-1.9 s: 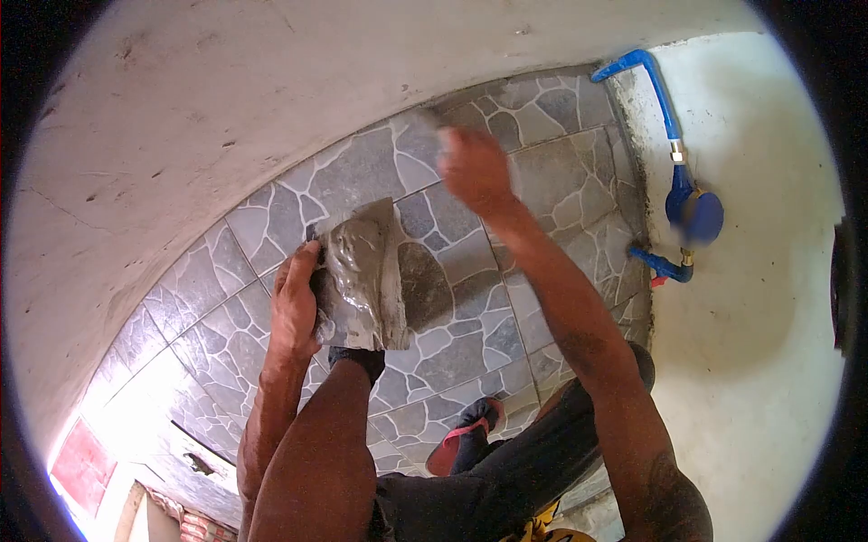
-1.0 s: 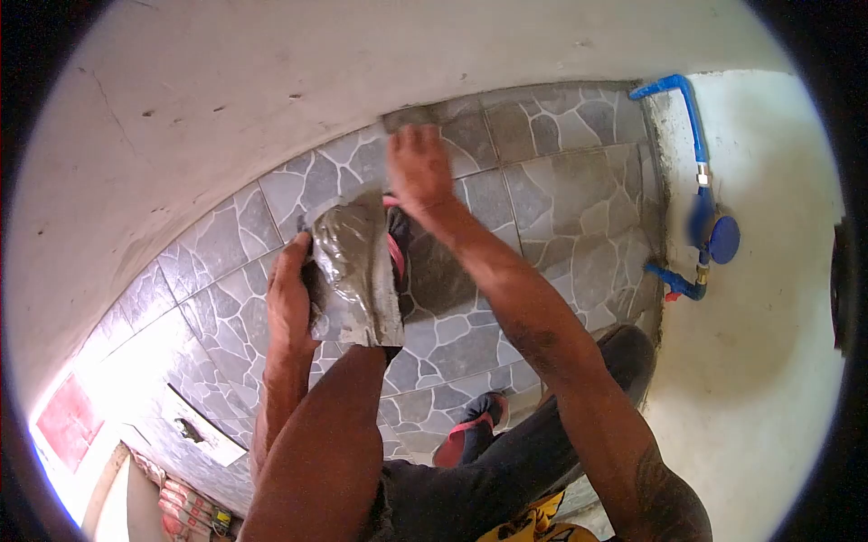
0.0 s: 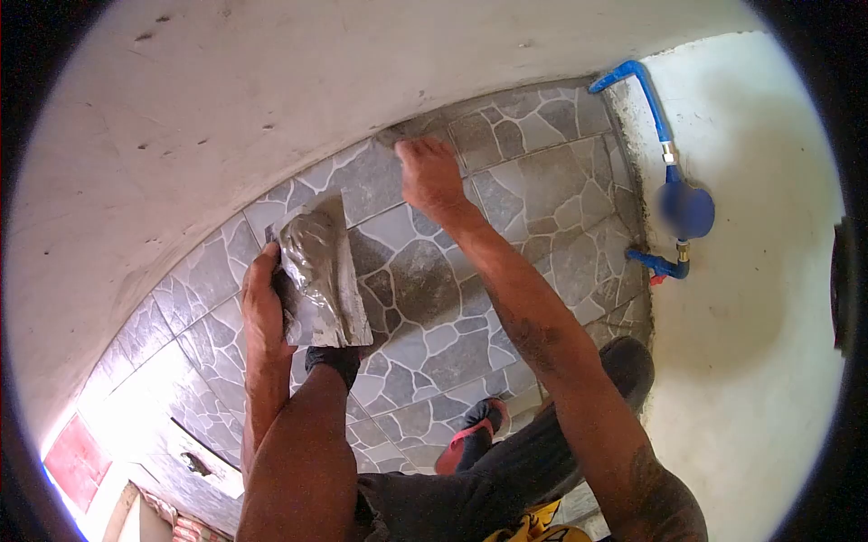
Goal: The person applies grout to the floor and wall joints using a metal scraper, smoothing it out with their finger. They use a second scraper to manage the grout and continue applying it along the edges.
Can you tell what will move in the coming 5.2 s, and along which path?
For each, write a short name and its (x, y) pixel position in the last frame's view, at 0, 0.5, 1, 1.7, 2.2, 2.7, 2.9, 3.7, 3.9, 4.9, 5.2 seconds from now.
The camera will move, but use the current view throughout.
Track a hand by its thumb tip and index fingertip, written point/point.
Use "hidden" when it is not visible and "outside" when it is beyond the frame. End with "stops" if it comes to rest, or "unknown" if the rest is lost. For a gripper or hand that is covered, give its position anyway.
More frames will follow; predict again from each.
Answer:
metal scraper loaded with grout: (320, 275) (295, 312) (287, 308) (243, 290) (219, 308) (230, 294) (240, 291) (241, 312) (246, 331) (230, 353) (226, 353)
flat metal spreading scraper: (404, 138) (399, 135) (359, 204) (239, 301) (282, 285) (242, 307) (247, 318) (405, 169) (395, 155) (407, 146) (408, 136)
left hand: (266, 247)/(289, 245) (240, 298)/(260, 288) (244, 299)/(262, 295) (211, 284)/(226, 281) (183, 306)/(204, 300) (196, 293)/(216, 292) (206, 290)/(225, 287) (209, 313)/(226, 308) (209, 332)/(224, 326) (194, 356)/(209, 350) (189, 355)/(204, 348)
right hand: (415, 162)/(408, 151) (398, 161)/(404, 143) (365, 207)/(373, 196) (279, 302)/(233, 295) (313, 293)/(277, 279) (269, 315)/(239, 299) (275, 325)/(243, 310) (400, 177)/(416, 163) (389, 166)/(415, 144) (410, 160)/(414, 141) (411, 155)/(413, 139)

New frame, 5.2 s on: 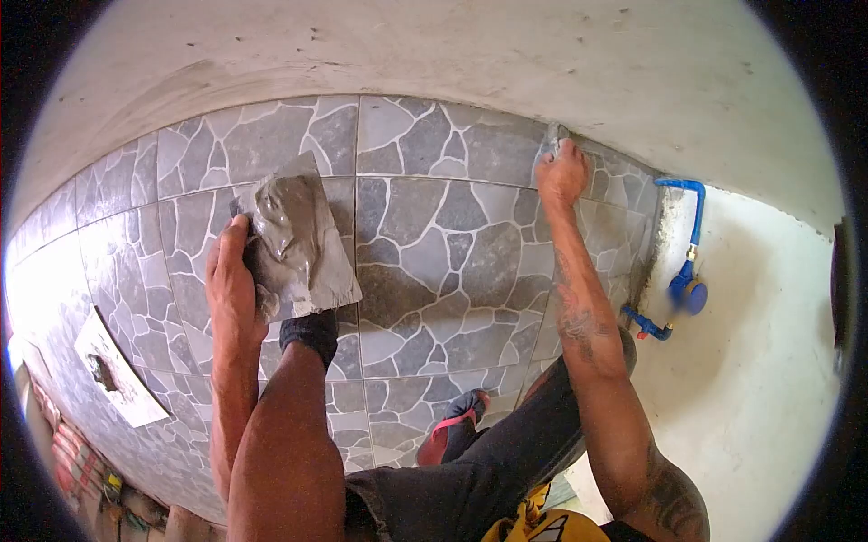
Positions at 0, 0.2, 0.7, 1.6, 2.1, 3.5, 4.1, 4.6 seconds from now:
metal scraper loaded with grout: (298, 240) (301, 241) (298, 231) (332, 200) (335, 184) (334, 198) (314, 202) (297, 226)
flat metal spreading scraper: (556, 141) (494, 135) (370, 124) (397, 204) (401, 208) (414, 218) (493, 172) (498, 127)
left hand: (237, 219)/(259, 220) (240, 221)/(261, 220) (236, 200)/(259, 197) (300, 174)/(317, 178) (288, 164)/(310, 171) (291, 175)/(312, 192) (271, 185)/(293, 192) (249, 209)/(273, 216)
right hand: (548, 156)/(559, 146) (490, 148)/(498, 136) (372, 138)/(379, 125) (425, 241)/(418, 194) (440, 226)/(417, 202) (452, 232)/(421, 201) (497, 175)/(495, 167) (487, 139)/(504, 126)

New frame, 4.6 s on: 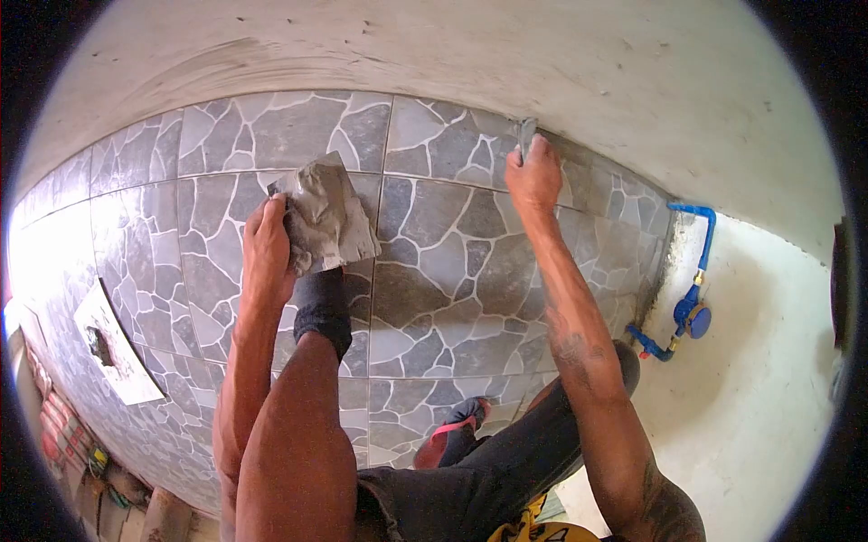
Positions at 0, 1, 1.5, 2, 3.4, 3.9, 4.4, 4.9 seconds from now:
metal scraper loaded with grout: (325, 215) (321, 214) (313, 223) (291, 220) (316, 150) (398, 156) (427, 167) (434, 166)
flat metal spreading scraper: (526, 140) (448, 122) (443, 112) (409, 152) (393, 159) (510, 234) (502, 270) (469, 231)
left hand: (278, 194)/(301, 204) (273, 188)/(294, 197) (262, 198)/(286, 207) (243, 209)/(265, 213) (289, 106)/(294, 130) (397, 103)/(385, 130) (441, 120)/(440, 146) (451, 118)/(435, 140)
right hand: (514, 150)/(531, 140) (448, 140)/(456, 126) (433, 131)/(447, 117) (423, 148)/(419, 149) (430, 187)/(414, 145) (519, 250)/(528, 221) (493, 296)/(520, 278) (463, 266)/(485, 239)

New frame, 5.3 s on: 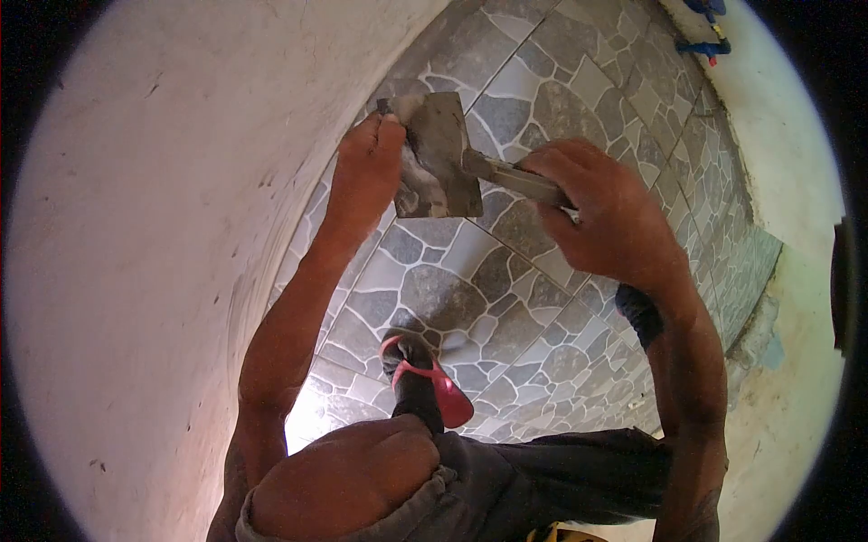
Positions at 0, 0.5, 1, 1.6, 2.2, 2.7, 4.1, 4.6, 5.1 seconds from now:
metal scraper loaded with grout: (433, 156) (415, 166) (379, 251) (387, 300) (395, 308) (401, 313) (398, 311) (398, 308) (410, 313)
flat metal spreading scraper: (517, 182) (520, 194) (422, 97) (341, 156) (407, 54) (425, 78) (501, 8) (441, 29) (339, 191)
left hand: (394, 122)/(399, 146) (373, 139)/(380, 157) (342, 235)/(354, 242) (354, 283)/(362, 290) (365, 288)/(374, 291) (371, 297)/(376, 304) (368, 295)/(377, 300) (366, 290)/(375, 296) (380, 292)/(391, 296)
right hand: (548, 209)/(537, 169) (548, 211)/(536, 177) (434, 109)/(443, 92) (340, 173)/(344, 160) (407, 76)/(405, 68) (426, 92)/(434, 77) (490, 12)/(508, 18) (440, 40)/(444, 23) (337, 205)/(346, 187)

